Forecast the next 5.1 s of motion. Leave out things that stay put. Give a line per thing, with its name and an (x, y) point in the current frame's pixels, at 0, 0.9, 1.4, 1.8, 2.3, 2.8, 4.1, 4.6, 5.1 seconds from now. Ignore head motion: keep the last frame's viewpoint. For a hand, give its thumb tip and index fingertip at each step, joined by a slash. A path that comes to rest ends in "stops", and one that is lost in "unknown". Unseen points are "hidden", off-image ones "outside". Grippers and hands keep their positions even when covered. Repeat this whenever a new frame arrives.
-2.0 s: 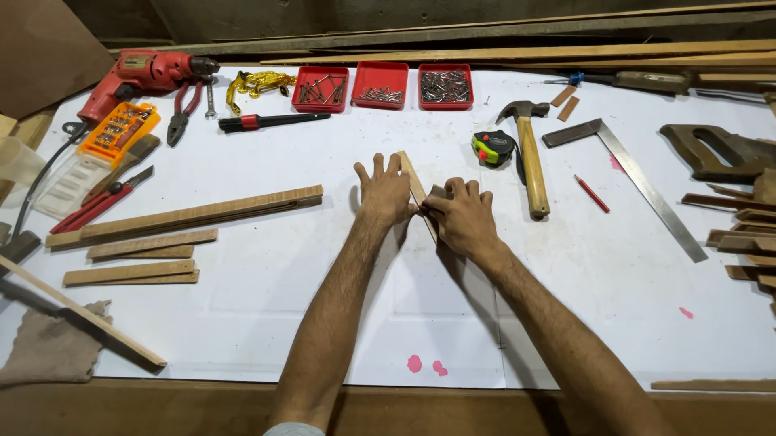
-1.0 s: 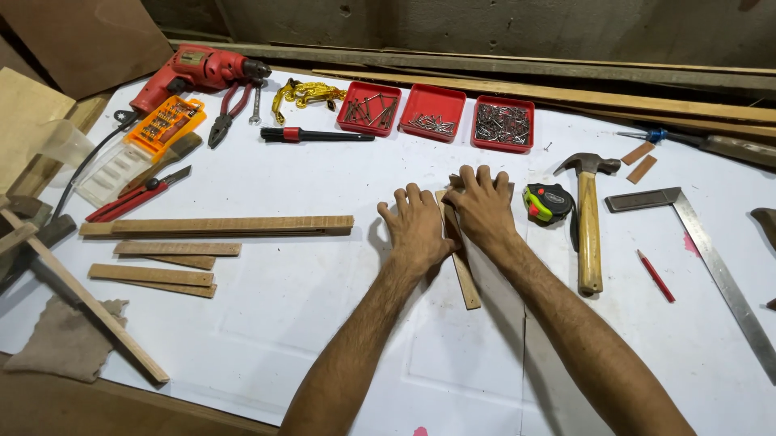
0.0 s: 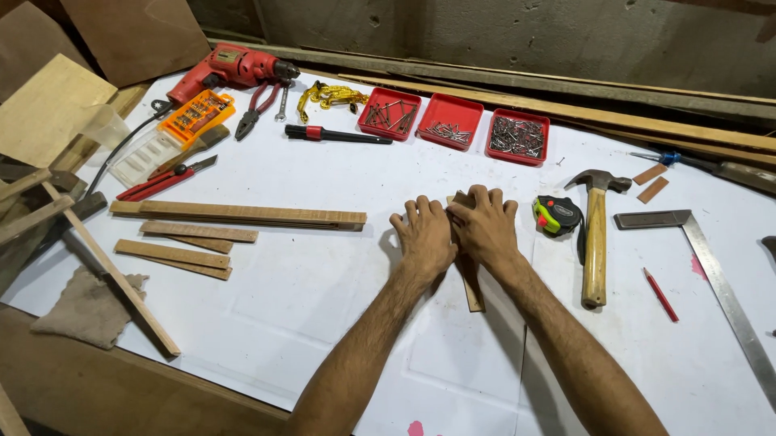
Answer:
short wooden strip: (466, 258) (456, 234) (452, 231) (459, 224) (454, 223) (438, 216) (437, 230) (447, 230) (442, 226)
folded sandpaper: (461, 202) (477, 216) (469, 218) (488, 197) (483, 190) (488, 206) (470, 239) (495, 251) (461, 221)
left hand: (452, 251)/(433, 212) (455, 246)/(444, 243) (450, 239)/(443, 241) (450, 239)/(444, 242) (446, 238)/(438, 242) (435, 220)/(433, 220) (436, 226)/(432, 214) (435, 225)/(444, 220) (431, 222)/(443, 215)
right hand: (451, 224)/(451, 209) (470, 230)/(466, 218) (457, 232)/(457, 219) (479, 208)/(479, 199) (473, 201)/(474, 193) (478, 219)/(482, 206) (464, 256)/(467, 236) (485, 274)/(480, 257) (452, 240)/(451, 223)

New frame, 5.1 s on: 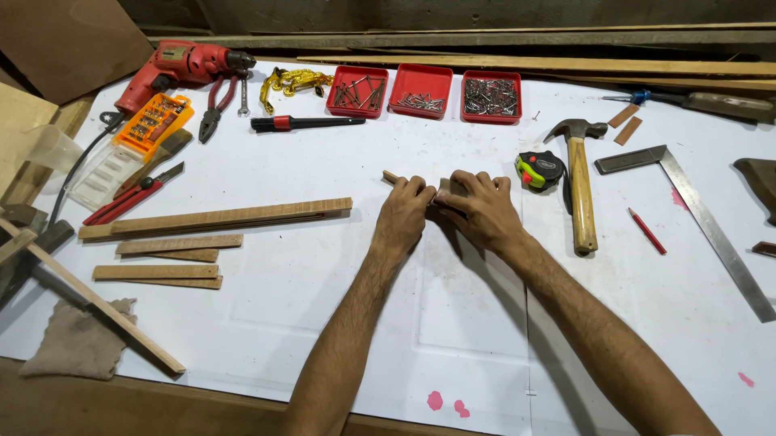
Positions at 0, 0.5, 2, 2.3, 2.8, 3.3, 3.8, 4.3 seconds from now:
short wooden strip: (432, 202) (440, 204) hidden hidden (393, 180) (439, 202) (436, 199) (443, 203)
folded sandpaper: (450, 194) (495, 219) (398, 163) (395, 164) (405, 182) (480, 212) (471, 205) (502, 220)
left hand: (420, 200)/(431, 191) (426, 198)/(434, 193) (385, 185)/(379, 163) (383, 183)/(374, 161) (390, 188)/(394, 165) (446, 208)/(440, 203) (443, 206)/(438, 201) (458, 218)/(440, 204)
right hand: (443, 215)/(440, 198) (491, 243)/(484, 225) (389, 184)/(388, 170) (391, 188)/(385, 170) (403, 203)/(397, 189) (475, 233)/(471, 218) (464, 227)/(461, 212) (493, 244)/(490, 229)

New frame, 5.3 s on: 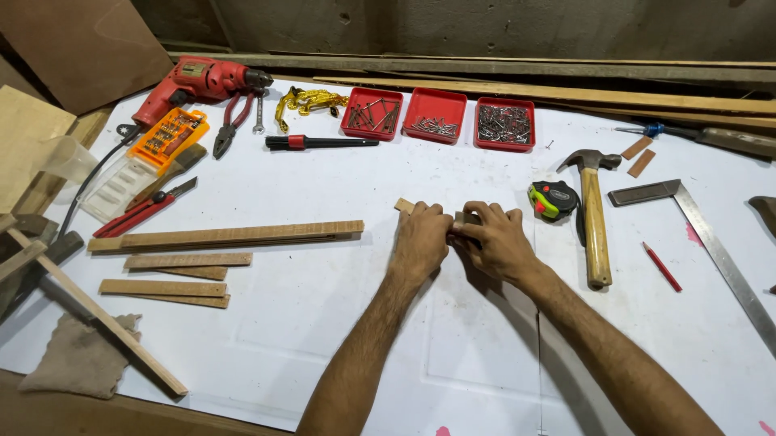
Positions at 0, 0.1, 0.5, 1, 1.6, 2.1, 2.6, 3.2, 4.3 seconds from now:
short wooden strip: (446, 225) (446, 227) (432, 223) (406, 203) (421, 213) (448, 228) (446, 235) (439, 244) (246, 255)
folded sandpaper: (464, 224) (462, 224) (463, 225) (424, 196) (434, 210) (499, 209) (503, 220) (511, 220) (511, 220)
left hand: (441, 234)/(448, 233) (439, 236)/(444, 231) (431, 229)/(402, 191) (395, 222)/(397, 188) (410, 228)/(402, 200) (436, 238)/(448, 222) (433, 232)/(445, 230) (435, 244)/(437, 241) (243, 261)/(251, 255)
right hand: (460, 245)/(454, 230) (456, 244)/(450, 229) (457, 249)/(452, 236) (418, 217)/(416, 209) (427, 230)/(423, 217) (496, 229)/(498, 214) (477, 251)/(480, 246) (469, 256)/(469, 248) (283, 269)/(287, 252)

